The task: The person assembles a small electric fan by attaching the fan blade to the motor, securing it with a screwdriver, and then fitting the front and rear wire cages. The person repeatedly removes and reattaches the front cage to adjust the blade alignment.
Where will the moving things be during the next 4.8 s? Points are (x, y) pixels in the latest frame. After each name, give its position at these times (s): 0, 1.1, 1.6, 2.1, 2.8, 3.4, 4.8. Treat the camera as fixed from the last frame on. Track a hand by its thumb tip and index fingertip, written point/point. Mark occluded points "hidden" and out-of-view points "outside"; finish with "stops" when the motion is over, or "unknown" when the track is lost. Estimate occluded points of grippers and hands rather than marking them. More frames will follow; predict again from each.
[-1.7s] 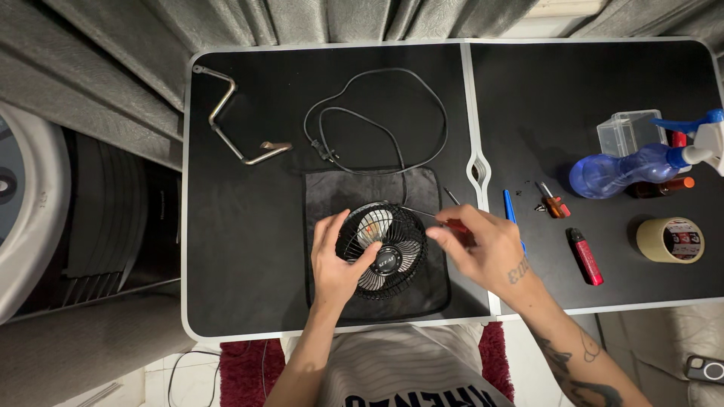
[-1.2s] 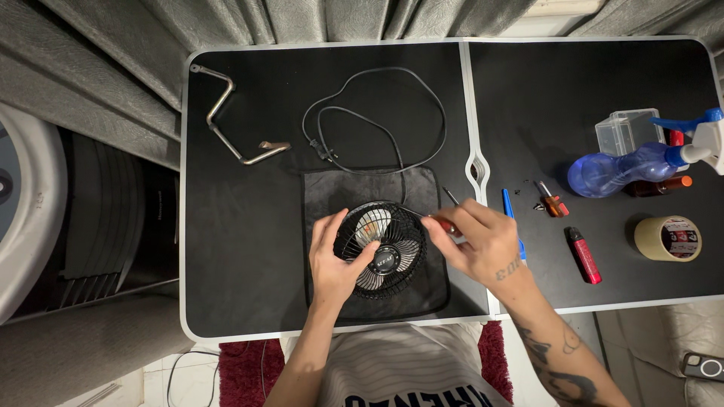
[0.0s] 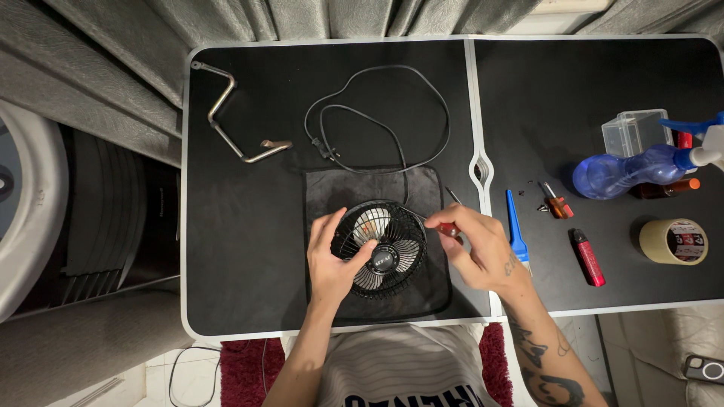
small black electric fan: (380, 249) (379, 248) (380, 248) (380, 248) (378, 249) (378, 248) (365, 239)
long red-handled screwdriver: (432, 223) (423, 220) (430, 218) (423, 215) (426, 219) (449, 215) (434, 218)
left hand: (372, 243)/(344, 209) (372, 241)/(343, 209) (371, 242)/(343, 210) (372, 244)/(343, 211) (370, 243)/(342, 211) (367, 241)/(340, 209) (343, 226)/(331, 201)
right hand: (441, 237)/(434, 222) (419, 239)/(426, 220) (423, 227)/(435, 216) (416, 232)/(430, 216) (417, 230)/(430, 218) (457, 206)/(461, 213) (519, 223)/(521, 218)

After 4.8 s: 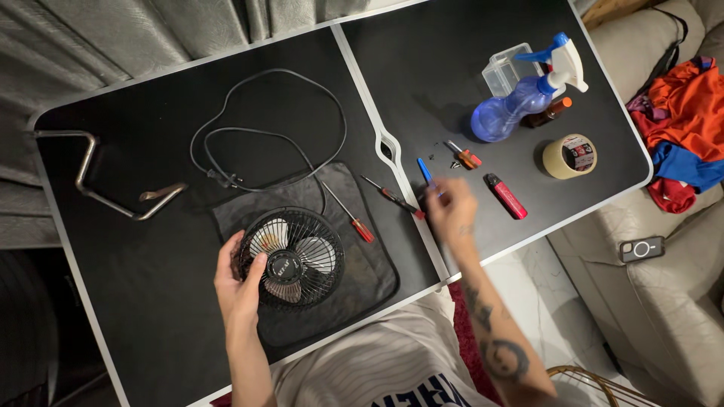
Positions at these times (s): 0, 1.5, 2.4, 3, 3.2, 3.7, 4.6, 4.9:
long red-handled screwdriver: (348, 214) (348, 214) (346, 214) (363, 226) (356, 248) (357, 253) stops
tiny dark screw: hidden (338, 285) (291, 264) (286, 263) (293, 266) (301, 276) stops
left hand: (264, 254)/(243, 232) (277, 287)/(260, 270) (290, 275)/(288, 264) (279, 272)/(278, 261) (280, 278)/(283, 266) (291, 287)/(293, 274) stops
right hand: (430, 189)/(430, 184) (346, 284)/(341, 283) (349, 231)/(358, 214) (381, 231)/(378, 221) (379, 243)/(375, 232) (375, 251)/(368, 240) (375, 256)/(371, 245) (376, 257)/(372, 246)

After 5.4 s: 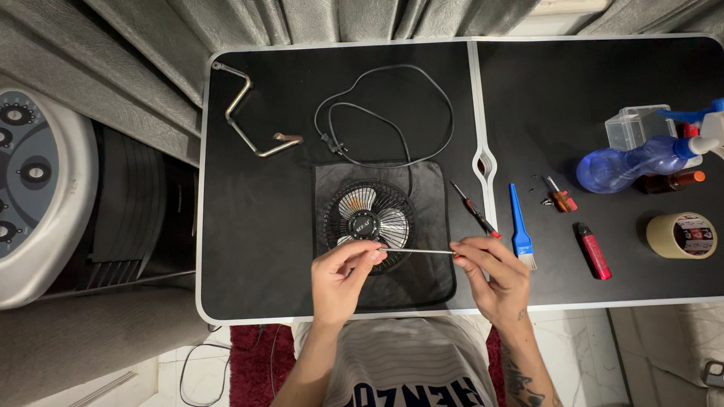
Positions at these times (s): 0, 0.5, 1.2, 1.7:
long red-handled screwdriver: (437, 251) (437, 252) (444, 233) (440, 232)
right hand: (457, 256)/(456, 245) (460, 255)/(467, 235) (473, 230)/(467, 221) (470, 229)/(464, 220)

